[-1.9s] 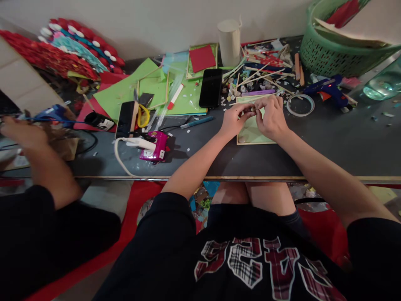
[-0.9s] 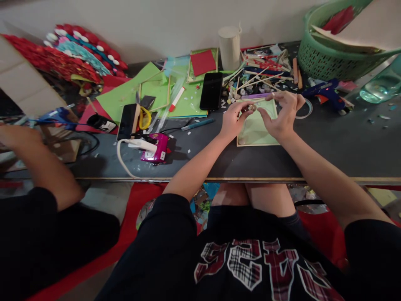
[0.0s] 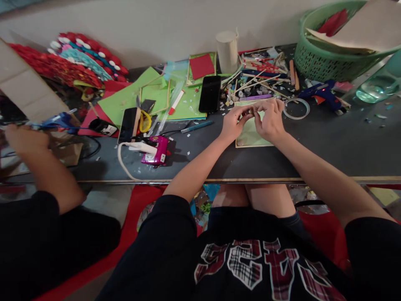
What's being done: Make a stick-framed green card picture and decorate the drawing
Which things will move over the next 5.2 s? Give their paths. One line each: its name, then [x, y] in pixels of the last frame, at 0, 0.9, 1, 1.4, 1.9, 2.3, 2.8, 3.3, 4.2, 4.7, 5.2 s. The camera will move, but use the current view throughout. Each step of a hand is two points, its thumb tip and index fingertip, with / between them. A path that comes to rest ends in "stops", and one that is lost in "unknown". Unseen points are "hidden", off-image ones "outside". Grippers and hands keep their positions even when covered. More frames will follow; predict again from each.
right hand: [252, 113]/[252, 111] [253, 114]/[259, 103] [252, 113]/[258, 103] [251, 113]/[254, 107] [255, 116]/[254, 114] [261, 114]/[261, 112] [253, 112]/[255, 107] [251, 116]/[250, 113] [251, 112]/[256, 103] [253, 110]/[254, 105] [272, 97]/[281, 84]

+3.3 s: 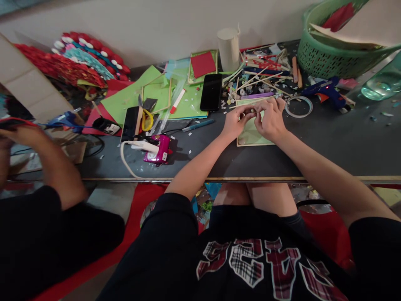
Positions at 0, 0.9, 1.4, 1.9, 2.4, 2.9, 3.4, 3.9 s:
right hand: [253, 114]/[251, 111] [253, 111]/[258, 101] [255, 108]/[256, 103] [275, 95]/[283, 81] [278, 106]/[285, 81] [280, 109]/[284, 85] [289, 102]/[295, 84] [293, 101]/[309, 79]

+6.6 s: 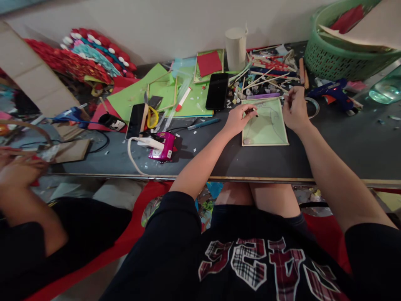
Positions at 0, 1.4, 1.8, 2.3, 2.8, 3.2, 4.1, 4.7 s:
right hand: [277, 102]/[284, 94] [268, 111]/[281, 103] [276, 108]/[283, 102] [302, 116]/[284, 109] [299, 115]/[285, 109] [298, 120]/[284, 110] [253, 159]/[269, 136] [252, 147]/[270, 128]

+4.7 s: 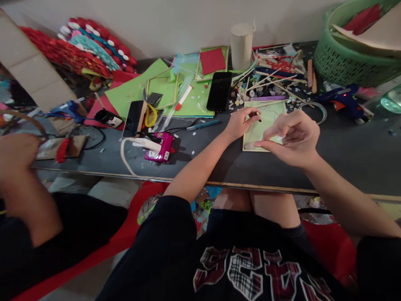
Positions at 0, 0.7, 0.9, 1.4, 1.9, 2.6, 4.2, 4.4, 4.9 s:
right hand: [254, 157]/[275, 138] [268, 133]/[288, 101] [275, 143]/[296, 103] [282, 133]/[301, 98] [284, 126]/[300, 96] [279, 129]/[294, 105] [284, 87]/[308, 41] [283, 88]/[303, 43] [282, 78]/[295, 49]

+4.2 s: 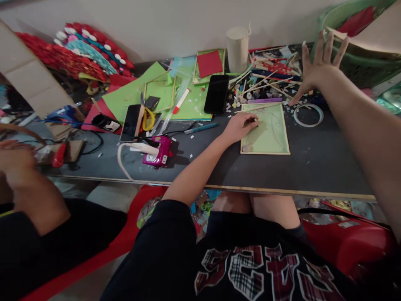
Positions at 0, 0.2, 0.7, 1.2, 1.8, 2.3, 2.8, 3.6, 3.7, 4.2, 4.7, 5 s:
left hand: [257, 122]/[258, 121] [257, 123]/[258, 120] [257, 123]/[258, 121] [253, 117]/[257, 110] [256, 117]/[258, 111] [255, 117]/[258, 112] [259, 117]/[257, 111] [261, 123]/[259, 120] [260, 123]/[259, 120] [254, 123]/[257, 119] [251, 123]/[259, 117] [255, 122]/[260, 117]
right hand: [281, 89]/[303, 43] [280, 89]/[299, 45] [279, 79]/[291, 51] [255, 110]/[259, 116] [258, 113]/[258, 114] [259, 113]/[264, 108] [257, 119]/[255, 113] [261, 122]/[256, 122] stops

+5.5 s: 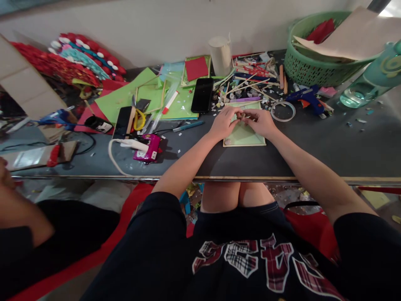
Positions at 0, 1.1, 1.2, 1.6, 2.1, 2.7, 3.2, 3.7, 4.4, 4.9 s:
dark rolled paper strip coil: [242, 116] [243, 118] [243, 117] [243, 117] [243, 117] [242, 116] [242, 114] [241, 116] [237, 139] [236, 143]
left hand: [240, 119]/[242, 114] [240, 120]/[243, 115] [240, 120]/[243, 115] [238, 120]/[243, 114] [238, 119]/[243, 115] [238, 119]/[241, 114] [236, 113]/[238, 112] [223, 108]/[225, 110] [229, 117]/[235, 112] [230, 119]/[234, 113]
right hand: [242, 119]/[237, 116] [242, 120]/[237, 118] [242, 119]/[237, 117] [242, 119]/[238, 118] [242, 119]/[237, 117] [242, 120]/[237, 117] [240, 116]/[238, 114] [241, 118]/[240, 114] [233, 144]/[233, 143] [231, 155]/[238, 151]

